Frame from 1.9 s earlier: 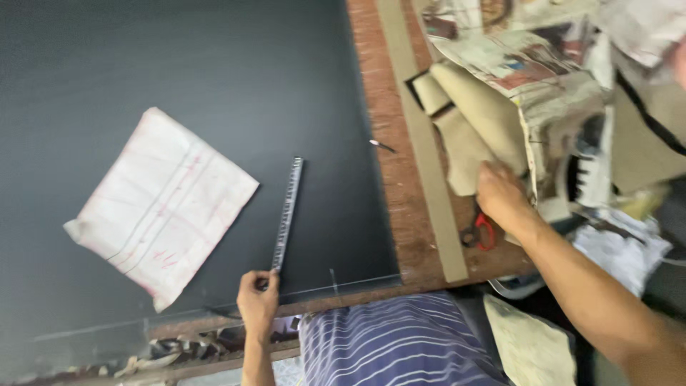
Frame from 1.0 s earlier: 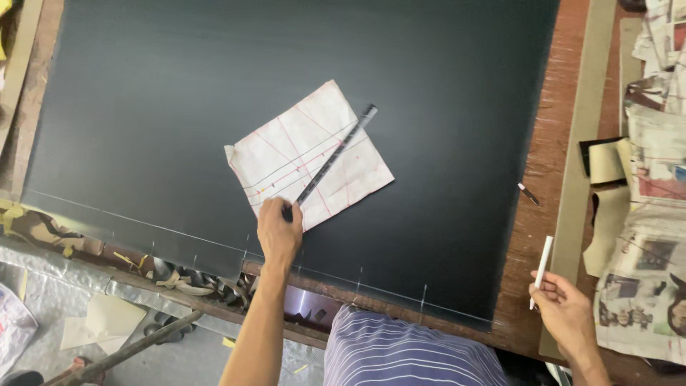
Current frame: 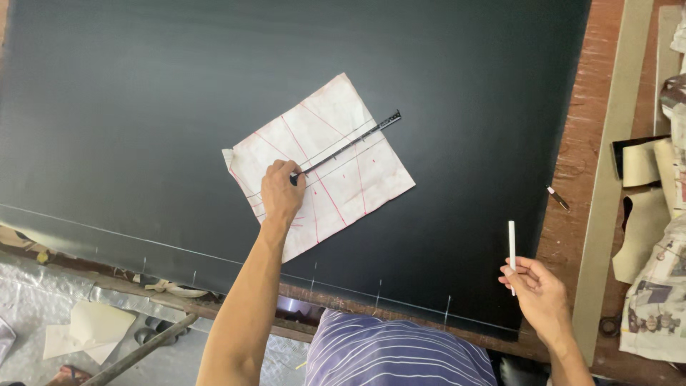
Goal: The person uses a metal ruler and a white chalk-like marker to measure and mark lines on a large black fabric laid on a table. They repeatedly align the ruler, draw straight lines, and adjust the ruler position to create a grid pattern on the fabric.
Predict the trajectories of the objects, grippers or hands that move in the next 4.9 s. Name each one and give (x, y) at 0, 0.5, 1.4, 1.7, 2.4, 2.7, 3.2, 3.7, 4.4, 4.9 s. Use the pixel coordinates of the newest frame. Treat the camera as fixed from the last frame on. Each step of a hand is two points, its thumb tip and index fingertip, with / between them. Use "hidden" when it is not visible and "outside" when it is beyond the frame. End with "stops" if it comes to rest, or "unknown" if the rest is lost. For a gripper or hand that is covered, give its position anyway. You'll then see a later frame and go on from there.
metal tape measure: (343, 147) (340, 149) (344, 148) (347, 147) (345, 150) (363, 144) (471, 293) (502, 307) stops
white marking pen: (512, 257) (500, 258) (495, 251) (401, 167) (381, 146) (382, 149) (567, 229) (572, 284) (562, 282) (563, 281)
left hand: (302, 177)/(298, 175) (300, 178)/(297, 177) (304, 176)/(300, 174) (303, 176)/(300, 173) (339, 158)/(328, 154) (360, 147)/(354, 148) (463, 304)/(455, 309) (500, 325)/(494, 332) stops
right hand: (508, 272)/(508, 262) (496, 272)/(497, 262) (488, 260)/(487, 249) (407, 172)/(401, 151) (396, 155)/(381, 130) (397, 157)/(383, 135) (554, 216)/(528, 234) (546, 282)/(535, 275) (539, 286)/(531, 278) (543, 288)/(535, 283)

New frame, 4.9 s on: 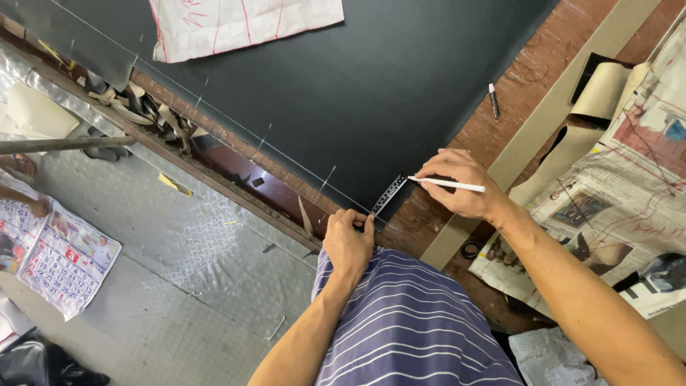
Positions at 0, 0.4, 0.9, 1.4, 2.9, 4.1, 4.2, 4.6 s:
metal tape measure: (383, 200) (382, 197) (385, 199) (384, 197) (155, 76) (162, 81) (162, 85) (161, 78)
white marking pen: (447, 183) (446, 181) (446, 181) (441, 174) (311, 50) (184, 54) (184, 58) (186, 49)
white paper pattern with red lines: (247, 17) (247, 17) (247, 17) (247, 17) outside outside stops
left hand: (372, 216)/(365, 223) (371, 217)/(364, 222) (374, 214)/(367, 220) (374, 214)/(366, 221) (146, 92)/(142, 96) (151, 98)/(145, 103) stops
right hand: (424, 186)/(420, 180) (424, 183)/(420, 179) (426, 182)/(422, 176) (422, 178)/(419, 174) (296, 54)/(292, 22) (168, 57)/(169, 52) stops

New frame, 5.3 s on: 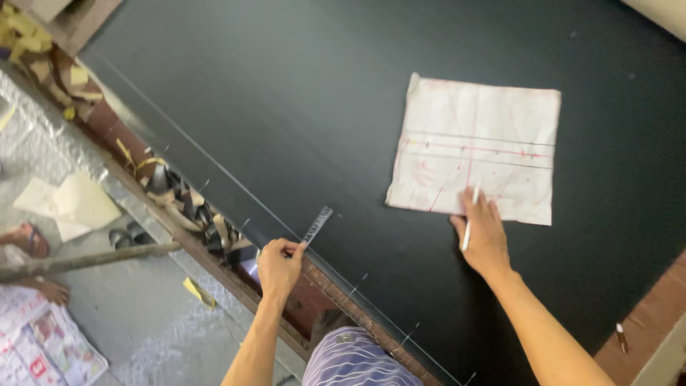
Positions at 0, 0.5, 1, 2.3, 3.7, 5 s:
metal tape measure: (313, 231) (470, 212) (486, 194) (375, 128) (360, 123) (365, 129)
white marking pen: (471, 218) (512, 266) (545, 198) (555, 223) (488, 95) (439, 89)
white paper pattern with red lines: (475, 150) (462, 195) (462, 193) (460, 201) (526, 202) (526, 202)
left hand: (301, 242)/(295, 248) (449, 219)/(441, 216) (468, 197)/(465, 195) (337, 164)/(330, 166) (326, 165)/(321, 169) (333, 167)/(327, 169)
right hand: (453, 217)/(460, 192) (499, 251)/(504, 233) (526, 191)/(526, 180) (517, 224)/(546, 198) (474, 86)/(465, 80) (425, 88)/(422, 86)

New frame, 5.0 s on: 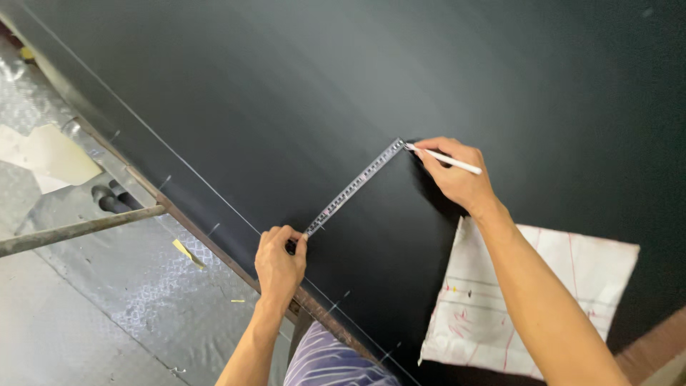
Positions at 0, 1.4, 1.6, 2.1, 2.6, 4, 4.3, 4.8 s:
metal tape measure: (349, 190) (352, 185) (353, 184) (351, 184) (352, 178) (527, 355) (535, 342) (532, 338)
white marking pen: (444, 159) (416, 180) (414, 178) (378, 206) (381, 203) (604, 293) (627, 349) (649, 354)
small dark pen with white tip: hidden hidden hidden hidden hidden hidden (616, 357) (634, 355)
left hand: (305, 237)/(298, 241) (307, 231)/(301, 235) (307, 231)/(300, 235) (306, 228)/(297, 232) (308, 224)/(301, 229) outside (489, 385)/outside (486, 383)/(479, 385)
right hand: (424, 156)/(423, 149) (393, 178)/(390, 171) (393, 178)/(391, 171) (358, 204)/(355, 195) (358, 201)/(356, 194) (581, 292)/(587, 281) (596, 337)/(613, 332) (615, 340)/(625, 336)

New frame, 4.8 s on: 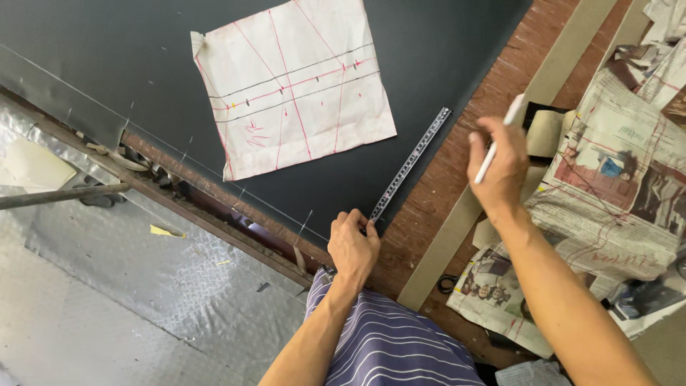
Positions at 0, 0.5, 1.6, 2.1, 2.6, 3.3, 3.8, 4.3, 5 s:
white marking pen: (498, 139) (425, 188) (473, 145) (484, 118) (486, 120) (476, 119) (462, 153) stops
right hand: (469, 139)/(474, 129) (413, 188)/(404, 174) (455, 137)/(445, 120) (456, 119)/(453, 112) (457, 115)/(454, 113) (451, 115)/(449, 113) (435, 153)/(430, 144) stops

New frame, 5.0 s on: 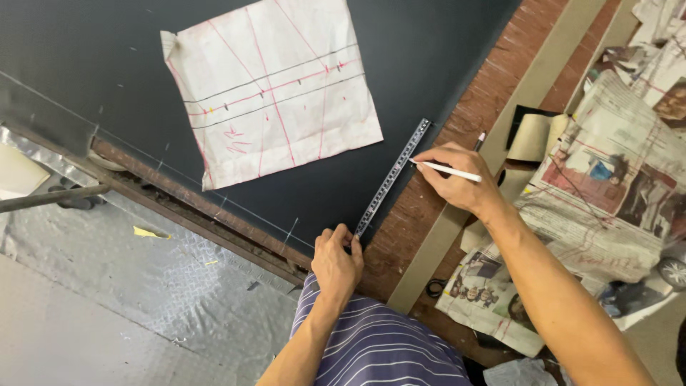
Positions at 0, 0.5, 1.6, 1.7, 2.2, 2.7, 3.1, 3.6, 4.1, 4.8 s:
metal tape measure: (387, 182) (391, 184) (392, 183) (392, 183) (394, 181) (393, 183) (394, 179) (360, 195) (155, 112) (154, 116)
white marking pen: (446, 169) (458, 172) (426, 203) (426, 203) (431, 201) (426, 203) (450, 254) (429, 262) (315, 204) (300, 178)
left hand: (356, 239)/(350, 241) (357, 239)/(351, 240) (356, 239)/(351, 239) (357, 239)/(351, 239) (360, 238)/(355, 238) (362, 235)/(356, 235) (361, 232)/(353, 235) (313, 236)/(304, 238) (107, 146)/(109, 138) (93, 132)/(96, 128)
right hand: (421, 167)/(418, 160) (429, 170)/(426, 161) (402, 202)/(396, 193) (402, 201)/(397, 192) (406, 201)/(403, 193) (408, 198)/(408, 191) (424, 240)/(423, 225) (416, 237)/(416, 212) (300, 189)/(305, 172) (284, 161)/(290, 145)

